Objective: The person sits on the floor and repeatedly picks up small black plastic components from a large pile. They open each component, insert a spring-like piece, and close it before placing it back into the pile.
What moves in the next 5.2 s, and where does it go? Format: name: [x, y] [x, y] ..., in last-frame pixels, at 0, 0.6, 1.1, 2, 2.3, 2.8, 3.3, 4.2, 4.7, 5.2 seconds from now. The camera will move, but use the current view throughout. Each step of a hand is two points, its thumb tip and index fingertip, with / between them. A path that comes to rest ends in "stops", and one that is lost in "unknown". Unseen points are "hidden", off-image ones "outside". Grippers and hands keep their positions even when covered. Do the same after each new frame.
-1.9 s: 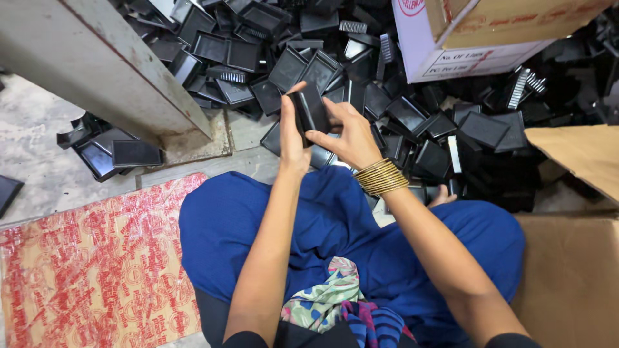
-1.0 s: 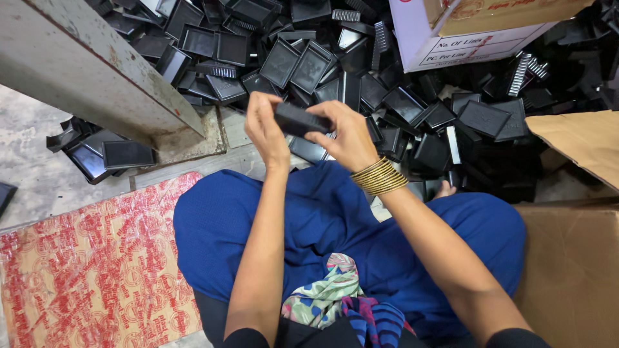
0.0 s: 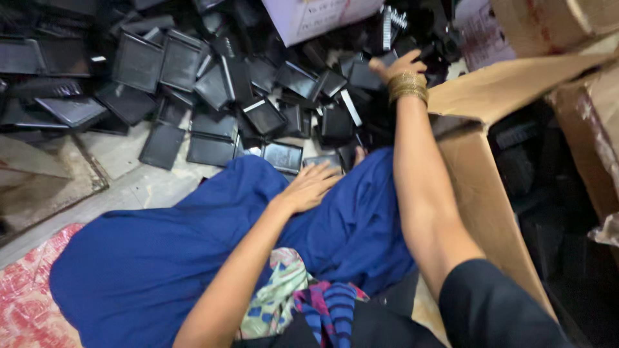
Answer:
black plastic case tray: hidden hidden hidden hidden [236, 170] [208, 142] [206, 138] [206, 148] [206, 145] [197, 143]
black plastic case lid: hidden hidden hidden hidden hidden [314, 122] [296, 92] [225, 125] [219, 118] [210, 131]
left hand: [336, 191]/[349, 175] [269, 145]/[250, 127] [342, 181]/[351, 171] [172, 125]/[178, 111] [224, 164]/[214, 155] [204, 141]/[205, 139] [167, 124]/[188, 103] [170, 131]/[198, 109] [164, 134]/[189, 105] [161, 137]/[178, 107]
right hand: [368, 59]/[418, 46] [303, 66]/[304, 42] [353, 82]/[371, 95] [309, 135]/[319, 92] [314, 112]/[319, 89] [311, 117]/[320, 94] [295, 97]/[298, 85] [235, 125]/[231, 102] [226, 146]/[229, 111] [216, 167]/[221, 127]

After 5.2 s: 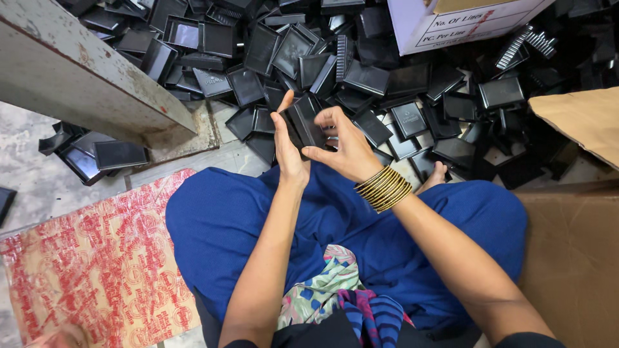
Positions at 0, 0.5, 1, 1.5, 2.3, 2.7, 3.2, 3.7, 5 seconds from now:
black plastic case tray: [295, 129] [298, 128] [294, 151] hidden hidden hidden hidden hidden hidden
black plastic case lid: [309, 121] [302, 124] [296, 148] hidden hidden hidden hidden hidden hidden
black plastic case tray: hidden hidden hidden [271, 120] [287, 113] [294, 114] [301, 121] [295, 136] hidden
black plastic case lid: hidden hidden hidden hidden [359, 91] [348, 86] [310, 117] [296, 132] hidden
left hand: [269, 116]/[289, 94] [256, 114]/[279, 94] [231, 115]/[263, 123] [210, 122]/[229, 108] [260, 106]/[276, 91] [267, 107]/[278, 83] [284, 109]/[297, 87] [257, 108]/[281, 121] [310, 116]/[302, 110]
right hand: [305, 154]/[318, 119] [314, 143]/[324, 108] [308, 166]/[309, 146] [351, 48]/[360, 27] [354, 102]/[356, 82] [343, 110]/[359, 75] [306, 141]/[313, 85] [308, 151]/[302, 124] [359, 107]/[359, 104]

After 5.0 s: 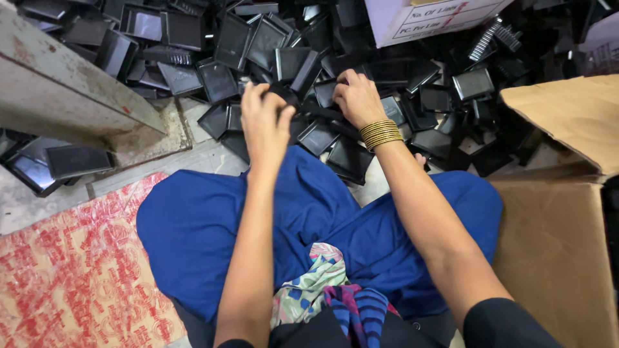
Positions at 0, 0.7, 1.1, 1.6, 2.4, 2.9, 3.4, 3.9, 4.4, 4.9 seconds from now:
black plastic case tray: [280, 98] [264, 124] [273, 125] [272, 130] [267, 130] [269, 138] outside hidden hidden hidden
black plastic case lid: [328, 93] [302, 65] [285, 114] [283, 123] [276, 126] [270, 133] outside hidden hidden hidden
black plastic case lid: hidden hidden hidden hidden hidden hidden hidden hidden [328, 110] [317, 106]
left hand: [288, 111]/[280, 106] [234, 104]/[234, 94] [250, 98]/[261, 78] [243, 103]/[254, 76] [240, 108]/[247, 80] [222, 106]/[241, 116] [200, 108]/[225, 89] [189, 110]/[200, 101] [292, 136]/[286, 118] [238, 101]/[236, 94]
right hand: [338, 100]/[337, 98] [318, 68]/[323, 58] [280, 126]/[288, 92] [282, 142]/[284, 88] [274, 148]/[274, 96] [275, 155]/[270, 124] [393, 14]/[394, 26] [348, 51]/[362, 49] [346, 113]/[357, 110] [327, 125]/[329, 107]

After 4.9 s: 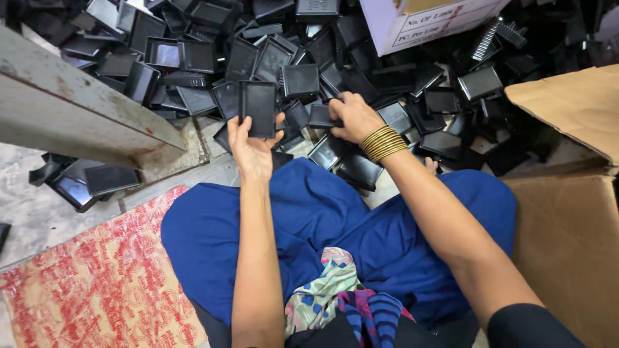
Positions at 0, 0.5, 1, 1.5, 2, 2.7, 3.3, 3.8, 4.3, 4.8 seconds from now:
black plastic case tray: [257, 109] [281, 122] [280, 123] [287, 123] [274, 150] hidden hidden hidden hidden hidden
black plastic case lid: [324, 116] [293, 110] [291, 114] [291, 120] [274, 145] hidden hidden hidden hidden hidden
black plastic case tray: hidden hidden hidden hidden hidden [267, 116] [272, 120] [276, 125] [277, 127] [275, 131]
black plastic case lid: hidden hidden hidden hidden hidden hidden hidden [344, 99] [292, 103] [285, 126]
left hand: [248, 117]/[247, 110] [258, 113]/[270, 96] [263, 117]/[270, 92] [253, 122]/[259, 100] [231, 125]/[257, 140] [232, 121]/[242, 115] [273, 120]/[269, 112] [243, 121]/[252, 115] [249, 117]/[259, 95] [252, 118]/[261, 97]
right hand: [335, 133]/[336, 116] [297, 136]/[303, 93] [291, 140]/[297, 91] [294, 152]/[288, 100] [289, 162]/[297, 146] [358, 116]/[350, 108] [360, 105]/[369, 95] [329, 117]/[349, 101] [301, 128]/[306, 96] [288, 152]/[286, 107]

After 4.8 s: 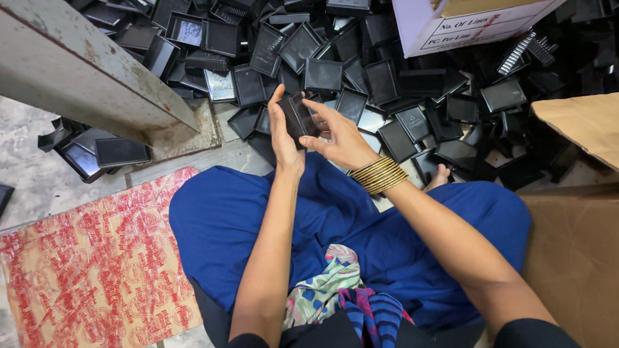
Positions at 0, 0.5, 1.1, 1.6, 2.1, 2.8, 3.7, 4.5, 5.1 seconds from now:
black plastic case tray: [293, 122] [298, 119] [291, 136] hidden hidden hidden hidden hidden hidden
black plastic case lid: [303, 118] [301, 115] [292, 132] hidden hidden hidden hidden hidden hidden
black plastic case tray: hidden hidden hidden [284, 124] [288, 123] [297, 124] [301, 125] [318, 124] hidden
black plastic case lid: hidden hidden hidden hidden [315, 110] [319, 125] [310, 121] [319, 120] hidden
left hand: [271, 106]/[281, 85] [264, 109]/[274, 87] [236, 108]/[267, 121] [244, 108]/[261, 103] [277, 100]/[282, 92] [272, 105]/[298, 93] [282, 109]/[299, 92] [267, 104]/[291, 110] [218, 129]/[237, 117]
right hand: [303, 144]/[306, 99] [302, 137]/[307, 100] [311, 150]/[314, 126] [372, 88]/[383, 79] [340, 119]/[333, 117] [323, 116]/[321, 98] [303, 144]/[307, 91] [337, 138]/[335, 115] unknown

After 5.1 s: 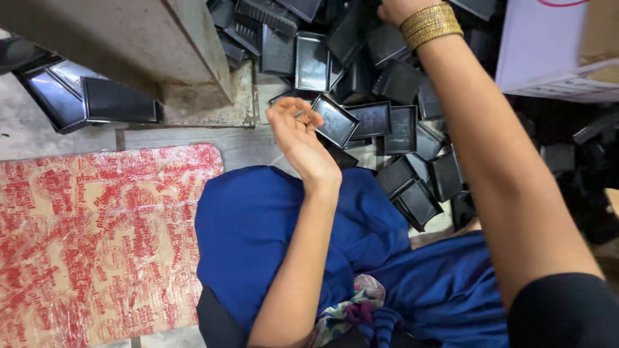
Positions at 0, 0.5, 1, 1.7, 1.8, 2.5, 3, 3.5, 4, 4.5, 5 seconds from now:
black plastic case tray: hidden hidden hidden [322, 102] [311, 102] [356, 113] [376, 130] [376, 133] stops
black plastic case lid: hidden hidden [414, 143] [397, 126] [403, 122] [405, 123] [393, 128] [392, 132] [392, 134] [396, 136] [399, 135]
left hand: [269, 115]/[293, 103] [263, 99]/[276, 95] [322, 133]/[318, 100] [313, 127]/[303, 95] [315, 109]/[300, 76] [337, 108]/[351, 78] [359, 119]/[370, 88] [366, 122]/[372, 89] [360, 114]/[377, 87] [357, 118]/[373, 86] [361, 119]/[375, 89]

